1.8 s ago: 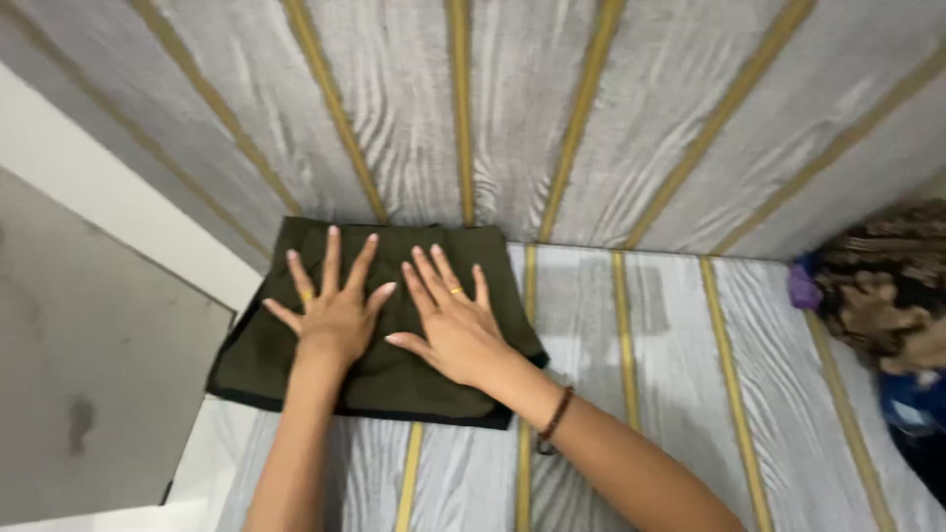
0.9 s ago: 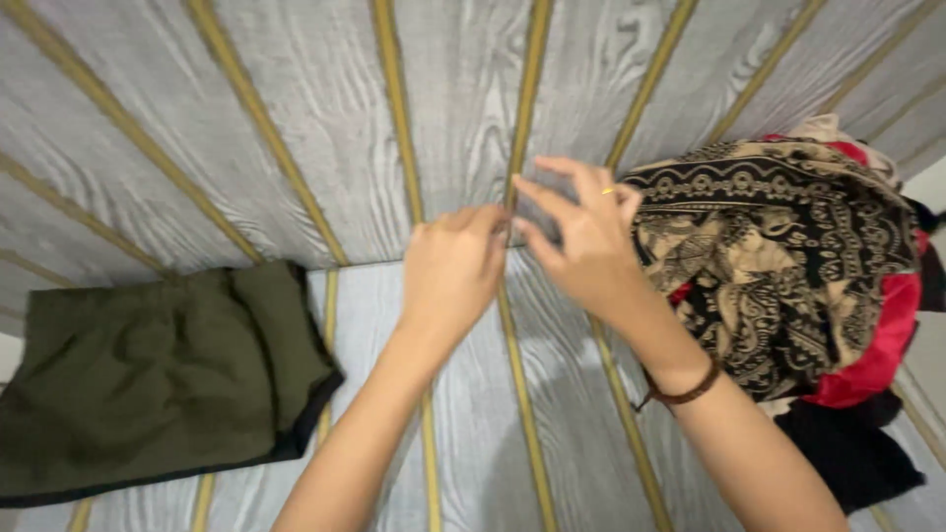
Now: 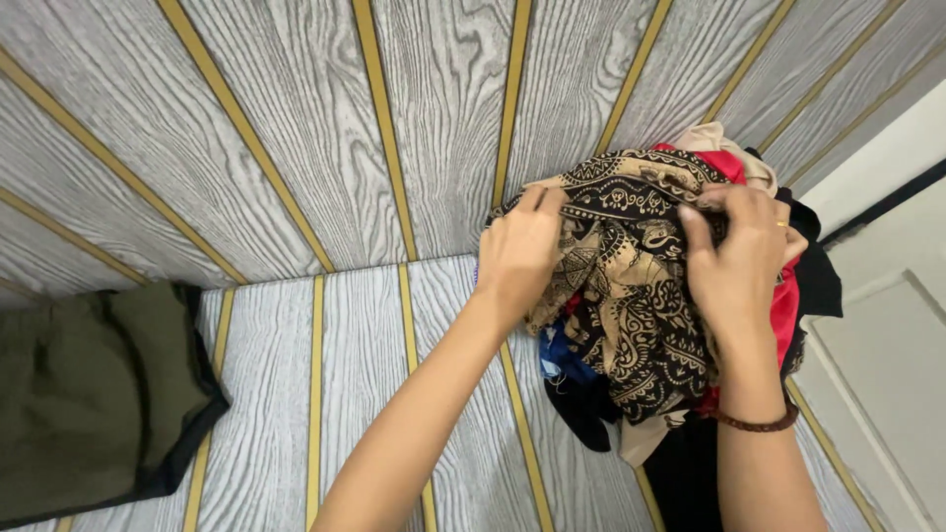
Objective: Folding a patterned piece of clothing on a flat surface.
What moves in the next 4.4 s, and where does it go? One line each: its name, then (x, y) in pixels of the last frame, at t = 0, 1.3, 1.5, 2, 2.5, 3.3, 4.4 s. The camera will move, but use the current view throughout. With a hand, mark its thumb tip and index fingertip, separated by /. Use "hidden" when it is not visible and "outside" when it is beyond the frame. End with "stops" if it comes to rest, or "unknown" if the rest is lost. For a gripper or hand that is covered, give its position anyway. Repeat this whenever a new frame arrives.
black and beige elephant-print garment: (628, 281) (473, 347) (457, 365) (473, 357) (484, 323) (505, 363) (445, 309)
left hand: (542, 225)/(555, 196) (331, 321)/(344, 304) (274, 351)/(299, 324) (225, 348)/(227, 320) (117, 343)/(130, 313) (339, 374)/(353, 347) (138, 309)/(107, 278)
right hand: (684, 214)/(705, 200) (443, 360)/(456, 300) (447, 341)/(440, 314) (481, 297)/(466, 267) (593, 266)/(571, 233) (360, 392)/(359, 312) (488, 245)/(489, 237)

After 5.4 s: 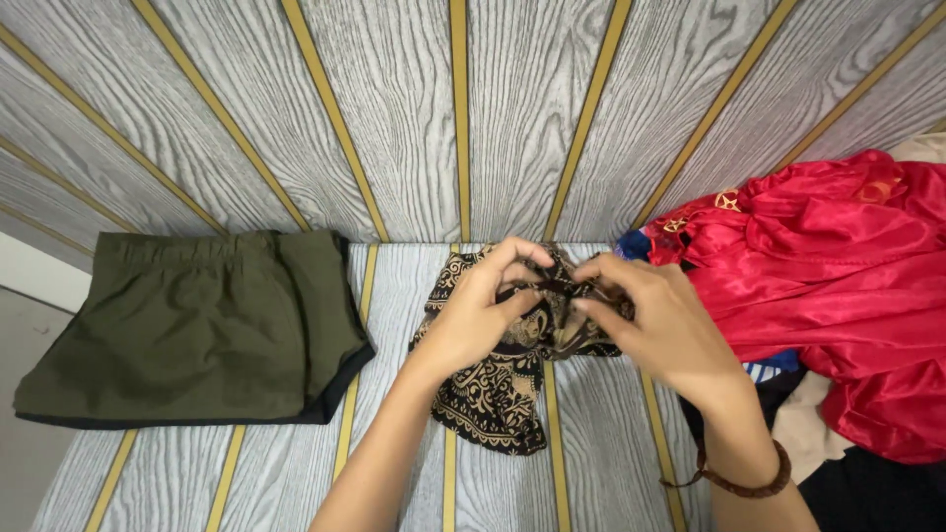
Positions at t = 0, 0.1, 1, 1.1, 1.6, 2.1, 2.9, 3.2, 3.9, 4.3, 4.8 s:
black and beige elephant-print garment: (517, 347) (516, 347) (607, 280) (608, 282) (576, 277) (544, 288) (549, 290) (548, 296) (571, 297) stops
left hand: (536, 299)/(547, 264) (558, 300)/(550, 267) (494, 364)/(485, 266) (467, 359)/(484, 267) (367, 242)/(363, 218) (406, 224)/(396, 215) (384, 214)/(371, 215) (446, 285)/(438, 277) (426, 346)/(426, 317) (392, 325)/(395, 301) (373, 309)/(389, 291)
right hand: (577, 307)/(579, 278) (595, 292)/(596, 276) (901, 204)/(871, 194) (907, 212)/(865, 188) (863, 222)/(875, 208) (692, 247)/(697, 226) (598, 274)/(604, 267) (656, 268)/(649, 244) (542, 343)/(528, 322) (473, 400)/(492, 381) (502, 391)/(500, 385)

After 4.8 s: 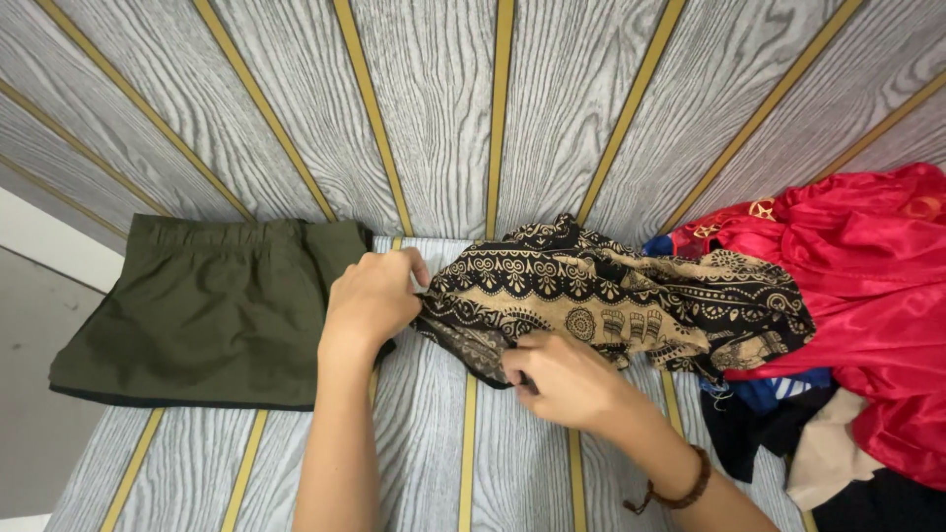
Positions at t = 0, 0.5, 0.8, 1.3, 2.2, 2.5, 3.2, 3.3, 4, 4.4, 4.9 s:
black and beige elephant-print garment: (606, 303) (586, 327) (580, 343) (571, 355) (518, 359) (510, 354) (506, 364) (507, 364) (520, 355) (544, 336) (529, 361)
left hand: (401, 299)/(418, 282) (448, 324)/(432, 285) (463, 353)/(455, 299) (456, 409)/(439, 342) (420, 393)/(409, 387) (426, 309)/(420, 284) (375, 259)/(368, 240) (373, 262)/(363, 247) (340, 234)/(361, 223) (364, 225)/(365, 185) (425, 325)/(414, 320)
right hand: (526, 387)/(525, 382) (519, 476)/(512, 464) outside/(510, 523) (502, 309)/(470, 280) (495, 235)/(490, 213) (545, 304)/(556, 290) (613, 447)/(606, 427) (609, 412)/(599, 406) (683, 249)/(683, 245) (785, 219)/(804, 227) (589, 309)/(596, 284)

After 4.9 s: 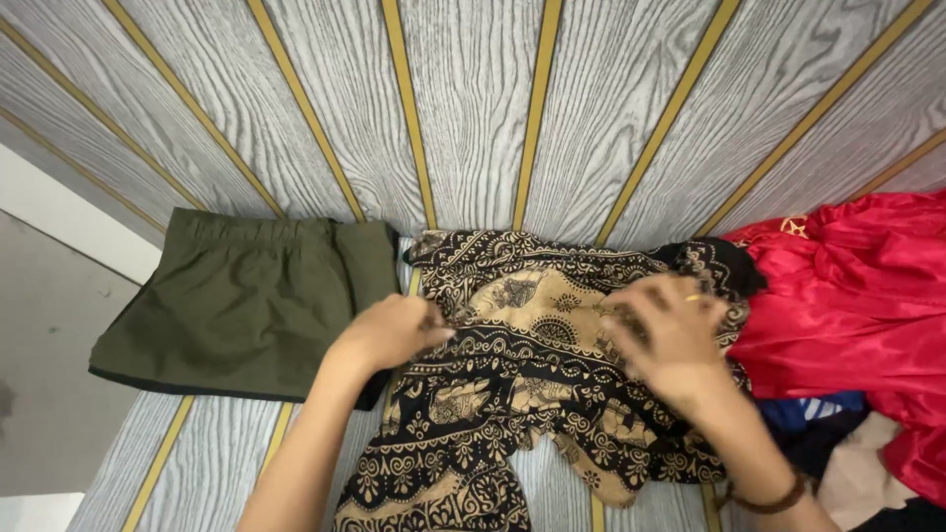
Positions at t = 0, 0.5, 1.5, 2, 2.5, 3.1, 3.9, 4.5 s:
black and beige elephant-print garment: (547, 369) (566, 368) (574, 363) (575, 360) (566, 354) (562, 361) (558, 377) (559, 382)
left hand: (445, 328)/(434, 322) (490, 361)/(521, 357) (434, 299)/(444, 290) (422, 270)/(430, 259) (419, 266)/(408, 224) (433, 285)/(435, 264) (448, 515)/(494, 478) (452, 260)/(422, 226)
right hand: (611, 321)/(618, 296) (568, 384)/(554, 367) (578, 388)/(569, 368) (508, 481)/(499, 474) outside (489, 506)/(454, 472) (627, 506)/(603, 463) (651, 278)/(667, 245)

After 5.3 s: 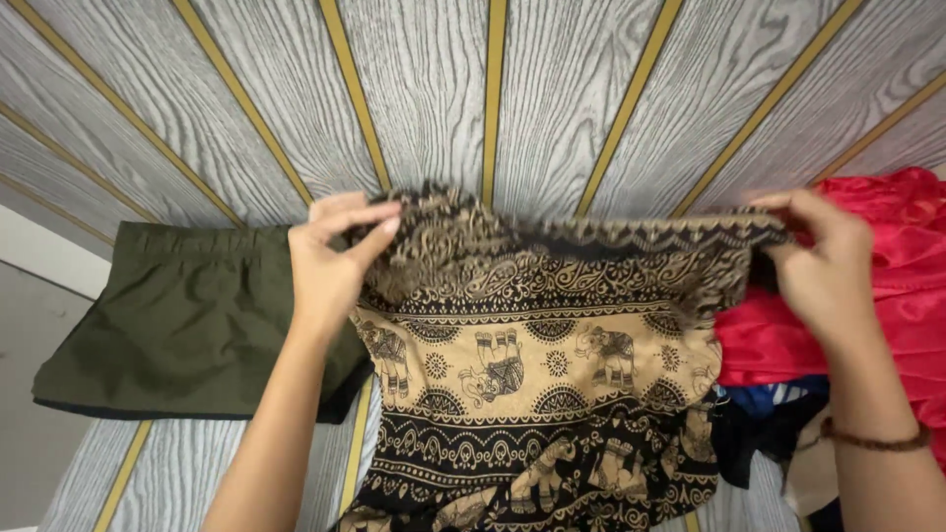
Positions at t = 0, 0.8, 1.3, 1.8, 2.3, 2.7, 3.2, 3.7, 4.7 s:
black and beige elephant-print garment: (540, 369) (545, 405) (548, 395) (549, 373) (540, 378) (542, 381) (542, 378) (527, 378) (529, 380)
left hand: (392, 233)/(387, 207) (359, 316)/(379, 271) (357, 286)/(365, 268) (348, 249)/(338, 239) (364, 254)/(351, 245) (364, 254)/(350, 239) (368, 317)/(373, 311) (346, 311)/(351, 294) (355, 303)/(368, 288)
right hand: (774, 240)/(763, 207) (674, 343)/(669, 305) (738, 275)/(747, 264) (795, 247)/(819, 255) (598, 271)/(615, 244) (440, 366)/(431, 334) (476, 318)/(499, 329) (544, 324)/(504, 310) (547, 317)/(527, 315)

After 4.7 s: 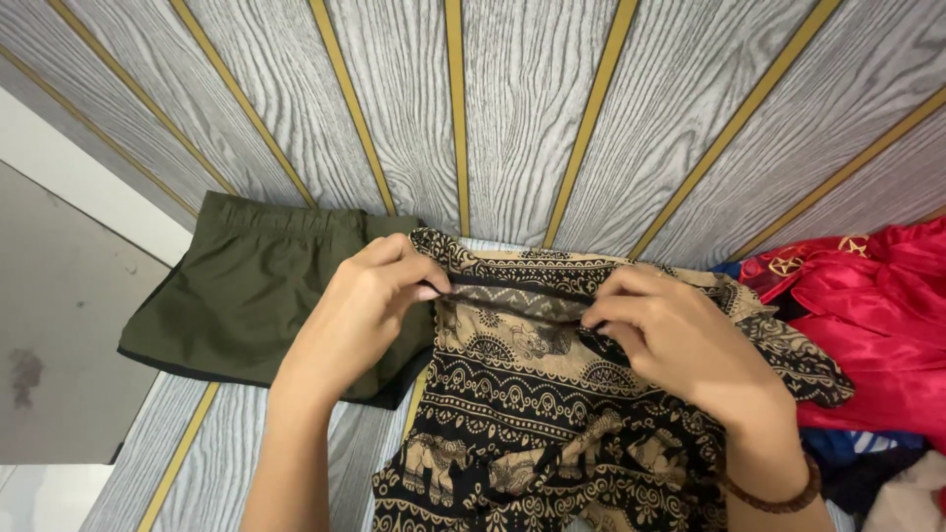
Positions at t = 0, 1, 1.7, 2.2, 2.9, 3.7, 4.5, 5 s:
black and beige elephant-print garment: (591, 392) (585, 393) (590, 388) (587, 383) (577, 391) (607, 394) (632, 380) (611, 383)
left hand: (422, 295)/(437, 281) (407, 366)/(437, 332) (414, 248)/(427, 227) (400, 237)/(394, 229) (455, 252)/(462, 231) (550, 323)/(579, 322) (548, 294)/(584, 238) (546, 277)/(581, 240)
right hand: (611, 329)/(589, 324) (581, 383)/(551, 377) (566, 308)/(558, 269) (561, 322)/(560, 262) (631, 309)/(602, 265) (810, 315)/(820, 302) (879, 284)/outside (828, 292)/(842, 262)

